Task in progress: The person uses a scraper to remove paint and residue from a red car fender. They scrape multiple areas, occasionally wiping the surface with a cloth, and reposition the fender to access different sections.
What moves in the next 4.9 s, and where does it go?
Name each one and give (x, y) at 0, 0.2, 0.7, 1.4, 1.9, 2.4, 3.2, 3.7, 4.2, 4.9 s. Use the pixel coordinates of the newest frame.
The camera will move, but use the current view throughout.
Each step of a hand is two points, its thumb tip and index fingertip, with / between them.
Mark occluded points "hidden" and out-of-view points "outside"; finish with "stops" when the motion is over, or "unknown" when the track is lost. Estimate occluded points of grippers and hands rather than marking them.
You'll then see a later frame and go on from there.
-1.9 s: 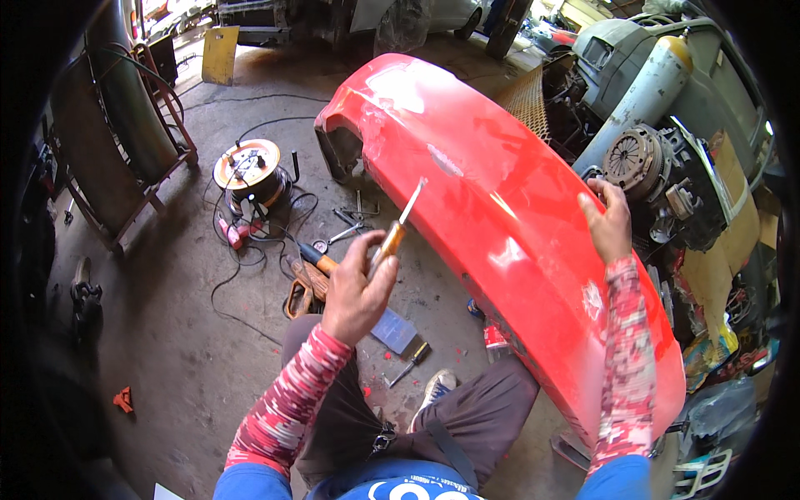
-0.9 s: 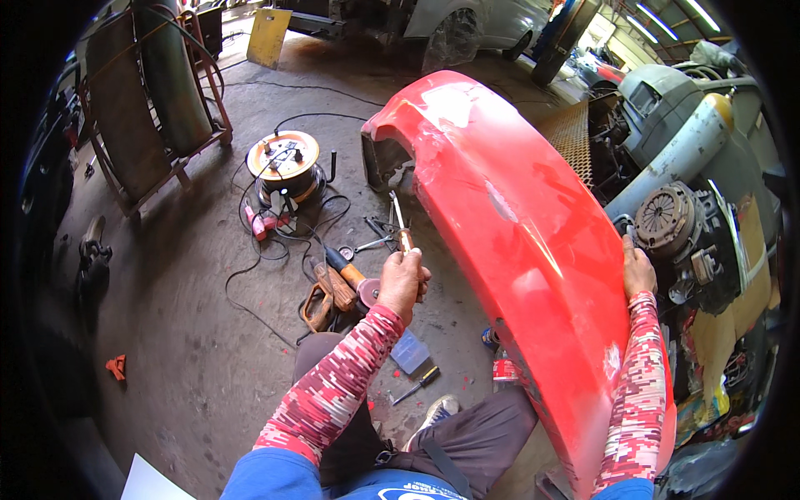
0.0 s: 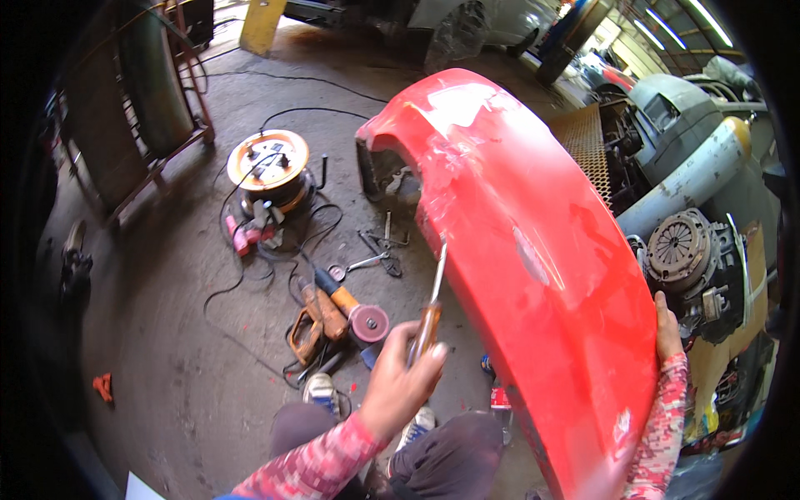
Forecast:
red car bumper: (548, 250) (531, 235) (518, 246) (515, 261) (518, 264) (518, 266) (516, 268) (514, 262) stops
amber-handled screwdriver used as scraper: (434, 304) (379, 322) (382, 299) (494, 109) (482, 110) (493, 118) (493, 126) (496, 117) (472, 117) (462, 93)
left hand: (441, 347)/(432, 336) (387, 331)/(378, 311) (389, 327)/(373, 307) (500, 115)/(483, 112) (487, 130)/(476, 114) (501, 126)/(482, 118) (503, 133)/(480, 129) (506, 117)/(485, 121) (484, 129)/(460, 122) (469, 93)/(456, 101)
right hand: (662, 292)/(640, 305) (665, 299)/(641, 310) (654, 310)/(641, 317) (624, 333)/(622, 326) (620, 329)/(620, 322) (619, 330)/(621, 323) (621, 336)/(621, 330) (619, 338)/(620, 328) (619, 331)/(620, 323) (623, 332)/(622, 326)

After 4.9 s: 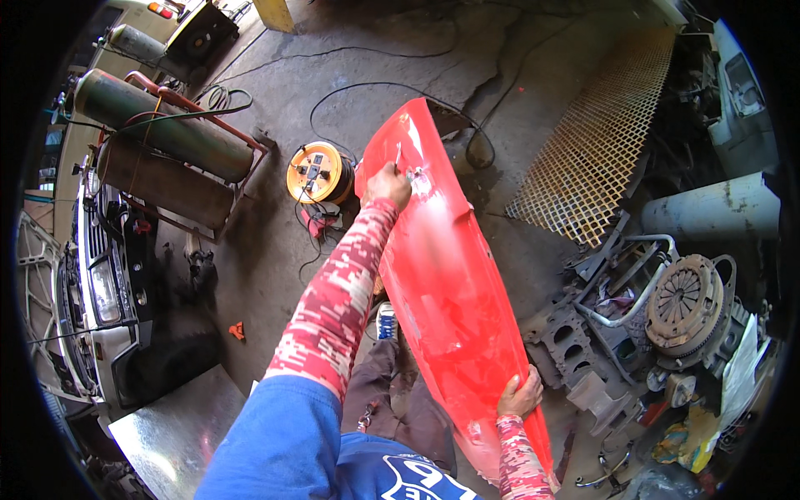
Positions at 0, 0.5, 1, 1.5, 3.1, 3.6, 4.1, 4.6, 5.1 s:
red car bumper: (452, 290) (456, 283) (461, 288) (456, 289) (461, 282) (455, 256) stops
amber-handled screwdriver used as scraper: (396, 166) (400, 194) (406, 218) (361, 274) (252, 343) (278, 263) (397, 220) (412, 205) (405, 217)
left hand: (398, 172)/(395, 171) (399, 210)/(400, 194) (404, 229)/(405, 215) (363, 288)/(359, 276) (250, 354)/(255, 354) (268, 280)/(274, 281) (378, 238)/(383, 211) (404, 224)/(406, 211) (389, 234)/(394, 209)
right hand: (516, 375)/(533, 366) (517, 373)/(534, 363) (520, 375)/(535, 366) (519, 373)/(535, 363) (489, 358)/(525, 346) (471, 320)/(499, 307) (396, 224)/(394, 232) (409, 207)/(407, 223) (412, 218)/(409, 229)

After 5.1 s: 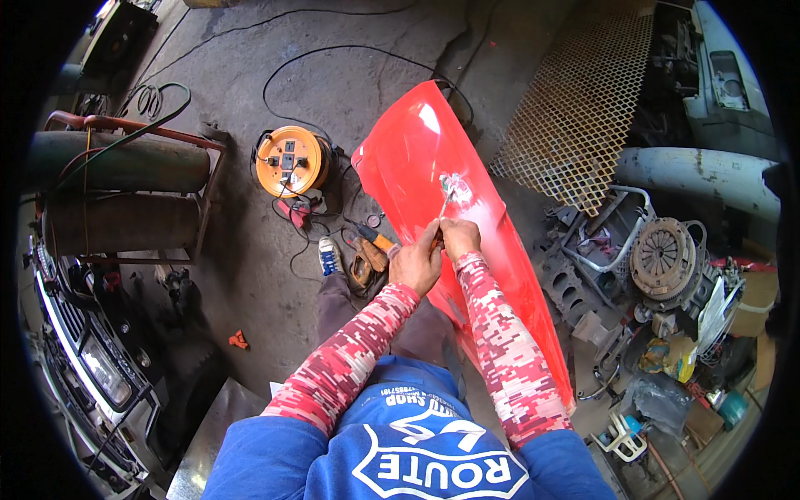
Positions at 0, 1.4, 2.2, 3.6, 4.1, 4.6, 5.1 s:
amber-handled screwdriver used as scraper: (440, 220) (423, 205) (426, 206) (433, 207) (449, 199) (384, 184) (279, 295)
left hand: (437, 246)/(434, 217) (421, 227)/(418, 203) (427, 227)/(419, 203) (432, 229)/(424, 199) (448, 217)/(445, 196) (387, 199)/(376, 190) (282, 299)/(281, 301)
right hand: (443, 217)/(438, 226) (427, 222)/(420, 227) (471, 287)/(468, 288) (469, 285)/(464, 285) (453, 210)/(436, 221) (454, 269)/(456, 260) (481, 331)/(493, 322)

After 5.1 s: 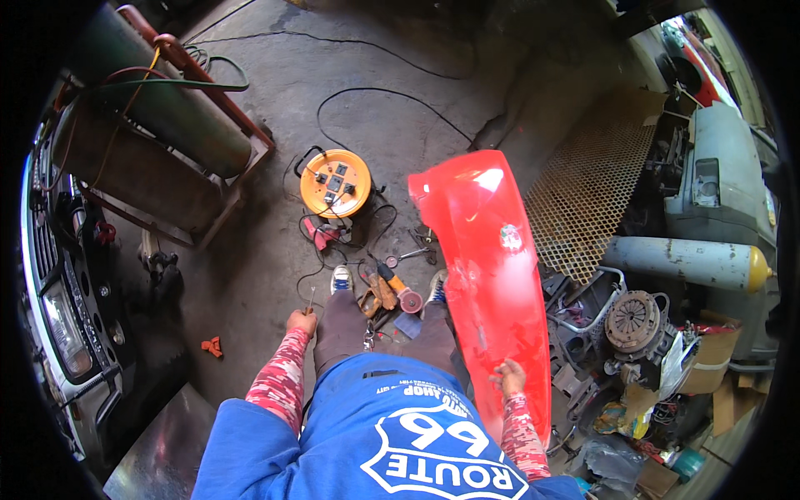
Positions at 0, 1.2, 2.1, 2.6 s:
amber-handled screwdriver used as scraper: (309, 307) (243, 317) (284, 297) (294, 298)
left hand: (313, 312)/(307, 314) (245, 327)/(245, 334) (285, 299)/(274, 297) (302, 304)/(283, 300)
right hand: (499, 364)/(505, 358) (443, 354)/(449, 343) (376, 447)/(376, 442) (341, 457)/(340, 453)

